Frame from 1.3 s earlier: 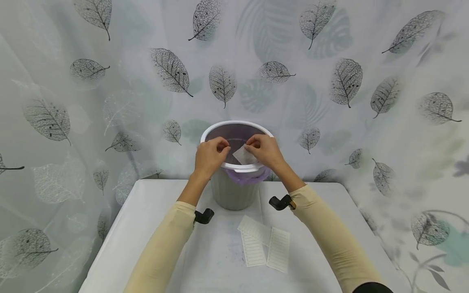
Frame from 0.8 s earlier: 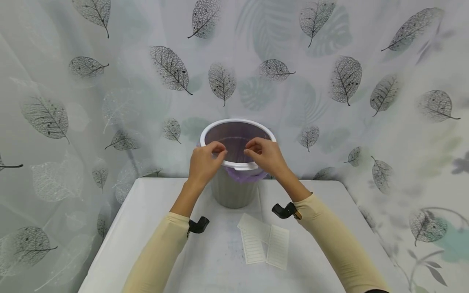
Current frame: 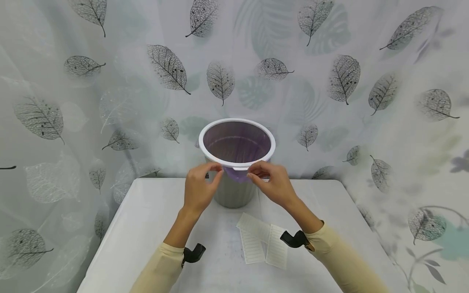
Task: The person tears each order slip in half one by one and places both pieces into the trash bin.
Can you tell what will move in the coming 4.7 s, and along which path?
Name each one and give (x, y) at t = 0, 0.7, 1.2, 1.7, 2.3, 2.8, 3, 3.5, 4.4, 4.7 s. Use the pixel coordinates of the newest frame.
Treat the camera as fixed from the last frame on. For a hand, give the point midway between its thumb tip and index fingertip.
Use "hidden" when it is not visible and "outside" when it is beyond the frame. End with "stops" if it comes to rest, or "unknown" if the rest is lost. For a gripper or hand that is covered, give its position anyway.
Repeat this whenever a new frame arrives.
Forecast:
white order slip: (254, 226) (254, 226) (254, 226) (254, 226) (254, 226) (254, 226) (254, 226) (248, 225) (239, 224) (238, 218)
left hand: (224, 169) (224, 190) (226, 201) (227, 211) (227, 220) (225, 228) (225, 228) (226, 226) (245, 231) (244, 230)
right hand: (250, 174) (251, 194) (256, 203) (261, 216) (260, 227) (260, 230) (258, 231) (258, 232) (245, 231) (243, 233)

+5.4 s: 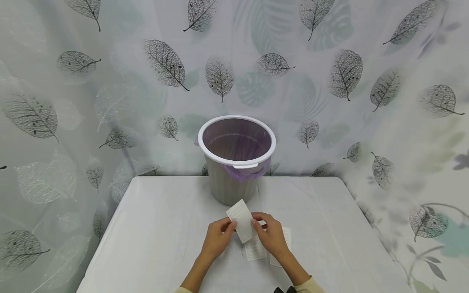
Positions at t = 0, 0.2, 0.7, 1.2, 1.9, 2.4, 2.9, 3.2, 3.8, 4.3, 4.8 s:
white order slip: (243, 221) (243, 221) (245, 231) (245, 233) (244, 235) (246, 237) (246, 238) (247, 236) (246, 233) stops
left hand: (239, 222) (238, 222) (244, 214) (246, 229) (246, 230) (248, 229) (247, 228) (246, 227) (242, 226) stops
right hand: (254, 219) (254, 220) (250, 224) (247, 229) (247, 232) (247, 230) (247, 228) (249, 227) (251, 224) stops

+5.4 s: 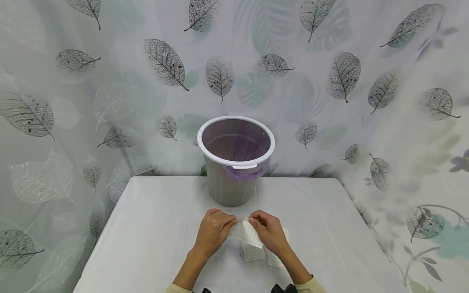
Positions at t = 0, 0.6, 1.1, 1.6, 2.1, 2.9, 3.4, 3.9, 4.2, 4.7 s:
white order slip: (245, 231) (244, 231) (245, 230) (244, 230) (245, 229) (246, 228) (246, 228) (248, 228) (249, 229) (257, 229)
left hand: (239, 222) (238, 222) (239, 221) (238, 220) (236, 219) (235, 218) (234, 218) (232, 217) (231, 216) (228, 214)
right hand: (250, 220) (250, 220) (251, 219) (251, 219) (253, 217) (255, 217) (256, 216) (259, 216) stops

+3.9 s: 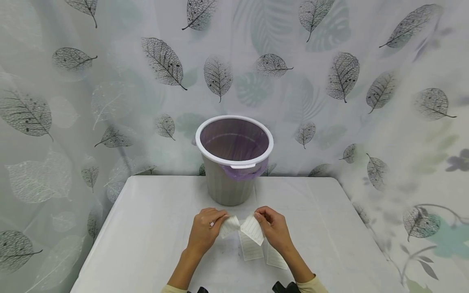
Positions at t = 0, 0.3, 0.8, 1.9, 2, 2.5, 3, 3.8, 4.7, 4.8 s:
white order slip: (246, 228) (248, 229) (255, 229) (261, 198) (261, 193) (257, 176) (254, 154) (247, 144) (243, 148) (242, 149)
torn half of a white order slip: hidden hidden (226, 225) (216, 195) (217, 192) (225, 171) (226, 157) (226, 139) (226, 147) (227, 155)
left hand: (230, 216) (229, 216) (226, 214) (215, 186) (216, 182) (224, 161) (224, 145) (226, 129) (228, 139) (228, 140)
right hand: (257, 215) (257, 215) (260, 215) (266, 185) (266, 180) (263, 162) (260, 141) (254, 134) (249, 140) (249, 140)

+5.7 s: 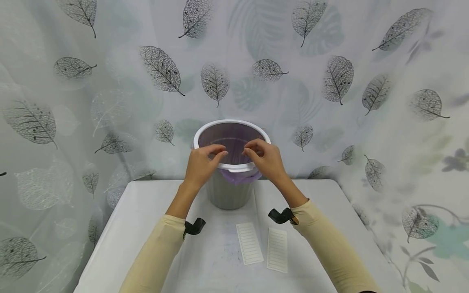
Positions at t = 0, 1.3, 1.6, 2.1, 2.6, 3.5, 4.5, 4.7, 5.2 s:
white order slip: (249, 243) (249, 243) (249, 243) (249, 243) (249, 243) (250, 243) (239, 239) (238, 231) (237, 234)
left hand: (228, 151) (235, 197) (233, 207) (231, 216) (229, 225) (228, 228) (233, 223) (230, 222) (237, 223)
right hand: (247, 149) (252, 199) (250, 211) (250, 228) (253, 239) (258, 241) (251, 240) (247, 234) (245, 233)

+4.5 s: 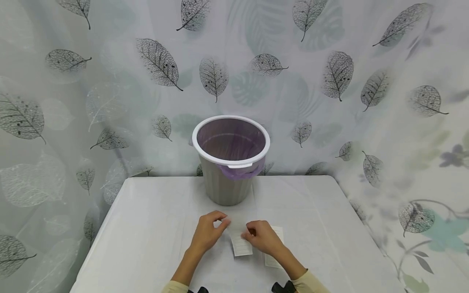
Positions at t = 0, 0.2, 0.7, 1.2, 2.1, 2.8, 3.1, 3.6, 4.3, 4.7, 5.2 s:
left hand: (232, 220) (229, 218) (236, 219) (239, 229) (242, 235) (242, 234) (239, 231) (239, 229) (239, 227) stops
right hand: (250, 236) (246, 231) (244, 230) (241, 232) (240, 236) (241, 235) (242, 232) (243, 231) (243, 227) stops

